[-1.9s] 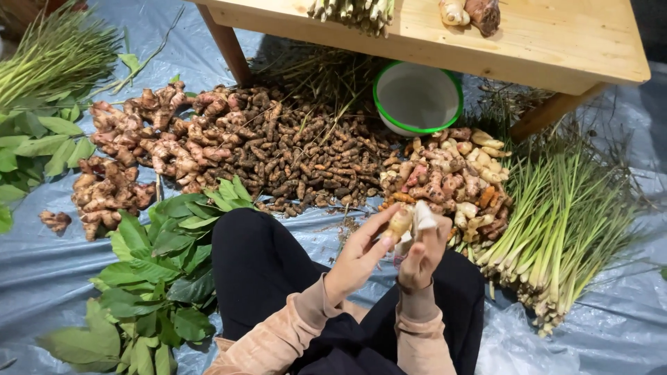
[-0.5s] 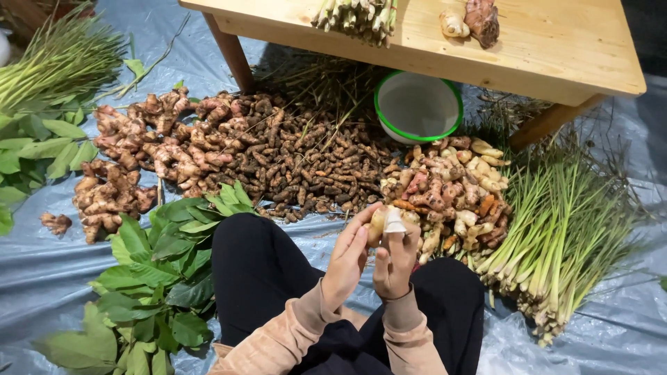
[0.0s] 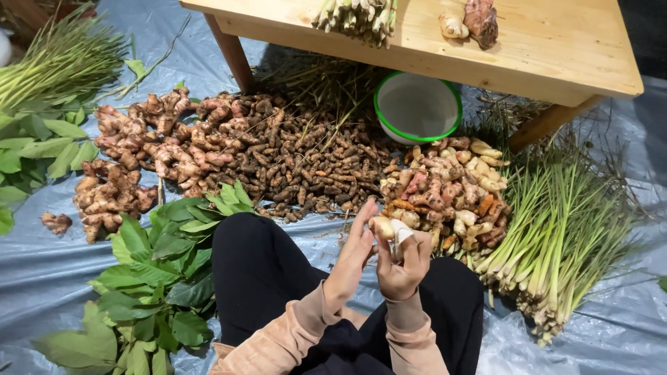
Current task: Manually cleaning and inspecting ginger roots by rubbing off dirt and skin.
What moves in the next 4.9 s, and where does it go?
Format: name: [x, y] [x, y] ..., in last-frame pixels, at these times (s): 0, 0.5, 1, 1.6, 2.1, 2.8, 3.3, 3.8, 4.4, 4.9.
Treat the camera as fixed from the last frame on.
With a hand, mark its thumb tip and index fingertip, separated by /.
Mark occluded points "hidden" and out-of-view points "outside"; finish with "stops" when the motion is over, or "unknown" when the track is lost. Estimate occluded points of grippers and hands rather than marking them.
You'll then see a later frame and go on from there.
pale yellow ginger piece: [382, 227] [371, 218] [370, 224] [375, 237] [380, 239] [375, 234] [364, 217] [398, 208] [477, 43] [471, 35]
white wiping cloth: [401, 233] [390, 245] [387, 237] [401, 243] [410, 238] [399, 236] [384, 232] [381, 250] [483, 58] [479, 41]
left hand: [369, 230]/[376, 200] [362, 229]/[368, 204] [373, 242]/[373, 205] [384, 256]/[383, 214] [386, 262]/[392, 216] [387, 251]/[378, 208] [364, 227]/[362, 195] [312, 188]/[347, 176] [324, 188]/[335, 185] [327, 188]/[337, 185]
right hand: [380, 235]/[392, 233] [376, 236]/[381, 237] [386, 236]/[385, 236] [386, 241]/[391, 246] [392, 249]/[402, 240] [391, 233]/[382, 242] [363, 243]/[375, 231] [397, 215]/[396, 207] [462, 46]/[477, 62] [453, 32]/[474, 44]

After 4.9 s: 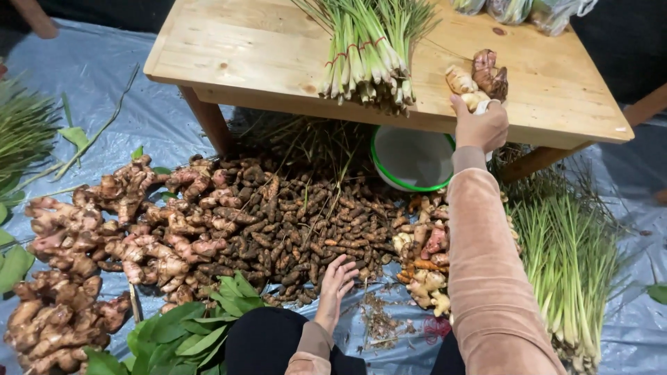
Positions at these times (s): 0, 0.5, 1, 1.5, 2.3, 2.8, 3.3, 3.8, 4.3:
white wiping cloth: [484, 107] [486, 229] [501, 307] [486, 307] [488, 280] [505, 305] [516, 300] [489, 327] [510, 347]
pinkish branched ginger root: hidden hidden hidden [451, 249] [464, 287] [480, 318] [502, 321] [478, 343] [455, 338]
left hand: [341, 269]/[346, 257] [343, 264]/[340, 255] [371, 296]/[371, 288] [467, 273]/[463, 247] [454, 292]/[454, 273] [489, 325]/[482, 296] [479, 320]/[490, 301] [451, 305]/[460, 313] [446, 309]/[469, 319]
right hand: [455, 97]/[477, 109] [517, 196]/[520, 194] [533, 277]/[527, 279] [518, 286]/[513, 286] [485, 290]/[477, 287] [506, 319]/[502, 335] [524, 315]/[505, 315] [508, 332]/[480, 328] [505, 348]/[502, 354]

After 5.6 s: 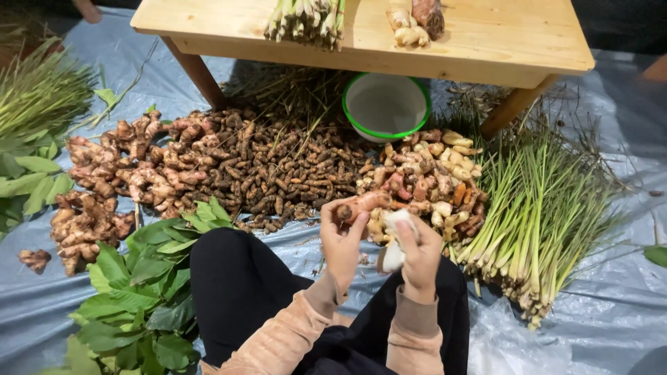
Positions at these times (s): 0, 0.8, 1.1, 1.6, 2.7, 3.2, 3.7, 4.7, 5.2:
white wiping cloth: [396, 231] [409, 219] [384, 205] [364, 227] [389, 214] [370, 209] [397, 213] [376, 238] [387, 214]
pinkish branched ginger root: [361, 206] [376, 226] [374, 221] [345, 208] [360, 212] [353, 216] [367, 215] [364, 207] [369, 218]
left hand: [370, 215]/[352, 204] [375, 226]/[371, 216] [359, 207]/[365, 209] [335, 209]/[334, 206] [362, 216]/[363, 208] [343, 210]/[350, 197] [363, 214]/[363, 196] [361, 219]/[336, 200] [373, 237]/[368, 201]
right hand: [401, 219]/[393, 227] [427, 215]/[413, 228] [406, 217]/[382, 219] [343, 238]/[357, 235] [386, 222]/[378, 225] [368, 224]/[361, 223] [405, 214]/[388, 212] [374, 234]/[368, 239] [385, 232]/[375, 231]

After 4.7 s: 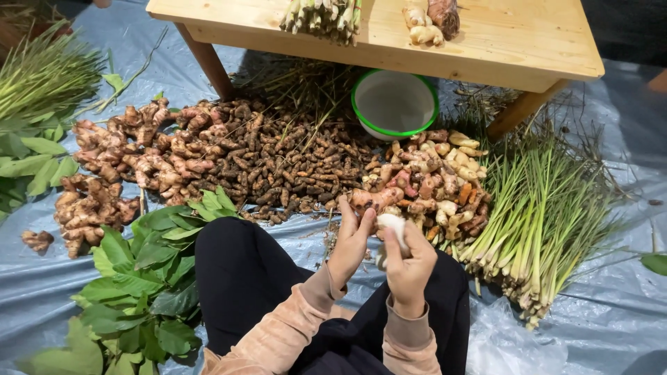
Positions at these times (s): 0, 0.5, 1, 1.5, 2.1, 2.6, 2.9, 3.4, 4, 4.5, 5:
white wiping cloth: [391, 229] [401, 206] [381, 225] [413, 207] [413, 215] [395, 216] [402, 213] [402, 242] [402, 228] [396, 246] [387, 233]
pinkish branched ginger root: [376, 200] [382, 211] [379, 206] [401, 206] [391, 206] [380, 209] [386, 221] [399, 228] [383, 209] [398, 211] [372, 209]
left hand: [374, 211]/[347, 193] [385, 229]/[382, 194] [375, 230]/[375, 196] [411, 252]/[400, 193] [366, 206]/[378, 198] [370, 216]/[373, 209] [385, 230]/[387, 211] [390, 234]/[396, 225] [368, 210]/[373, 199] [382, 212]/[380, 192] [371, 216]/[372, 198]
right hand: [389, 225]/[383, 230] [400, 224]/[389, 223] [390, 239]/[372, 240] [417, 231]/[399, 209] [411, 240]/[409, 203] [394, 250]/[380, 215] [394, 232]/[390, 224] [423, 218]/[408, 231] [390, 226]/[397, 208] [412, 224]/[406, 236] [362, 225]/[375, 221]

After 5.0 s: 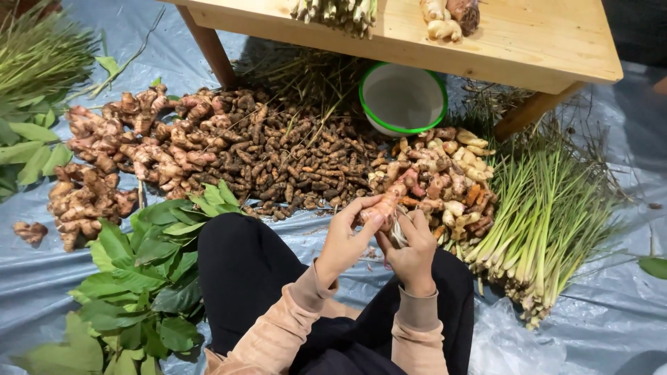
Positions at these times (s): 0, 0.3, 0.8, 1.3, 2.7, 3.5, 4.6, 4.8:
white wiping cloth: [398, 232] [394, 229] [379, 247] [359, 217] [374, 176] [375, 192] [386, 204] [384, 203]
pinkish branched ginger root: [384, 207] [378, 209] [364, 218] [341, 187] [350, 193] [354, 196] [355, 211] [343, 197]
left hand: [383, 215]/[383, 196] [374, 217]/[379, 195] [347, 220]/[368, 204] [336, 193]/[350, 177] [357, 207]/[362, 171] [358, 216]/[365, 180] [348, 214]/[356, 195] [334, 197]/[345, 188]
right hand: [372, 223]/[386, 220] [369, 229]/[389, 213] [356, 252]/[372, 223] [339, 218]/[349, 210] [383, 188]/[378, 165] [382, 185]/[365, 172] [384, 196]/[376, 215] [392, 194]/[373, 210]

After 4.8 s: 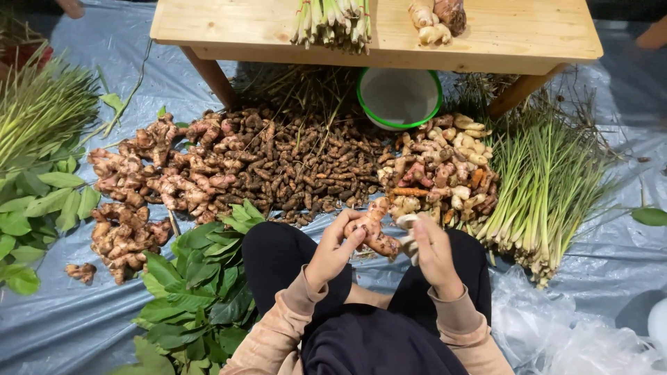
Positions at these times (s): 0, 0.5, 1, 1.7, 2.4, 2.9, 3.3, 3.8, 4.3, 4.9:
white wiping cloth: [409, 231] [389, 234] [401, 222] [392, 236] [398, 229] [378, 241] [366, 224] [377, 255] [377, 228] [380, 237]
pinkish branched ginger root: [372, 229] [369, 224] [371, 227] [374, 225] [365, 215] [361, 218] [355, 220] [367, 218] [365, 232] [351, 235]
left hand: [365, 230]/[372, 220] [358, 223]/[368, 216] [375, 241]/[377, 213] [357, 225]/[372, 226] [358, 223]/[364, 212] [370, 232]/[361, 213] [368, 237]/[356, 220] [369, 235]/[361, 214] [356, 233]/[363, 205] [357, 229]/[364, 209]
right hand: [415, 224]/[400, 237] [388, 241]/[381, 228] [389, 227]/[384, 226] [402, 211]/[396, 202] [409, 214]/[408, 214] [377, 231]/[380, 232] [365, 228]/[361, 222] [396, 224]/[388, 220] [367, 250]/[377, 227] [387, 229]/[387, 222]

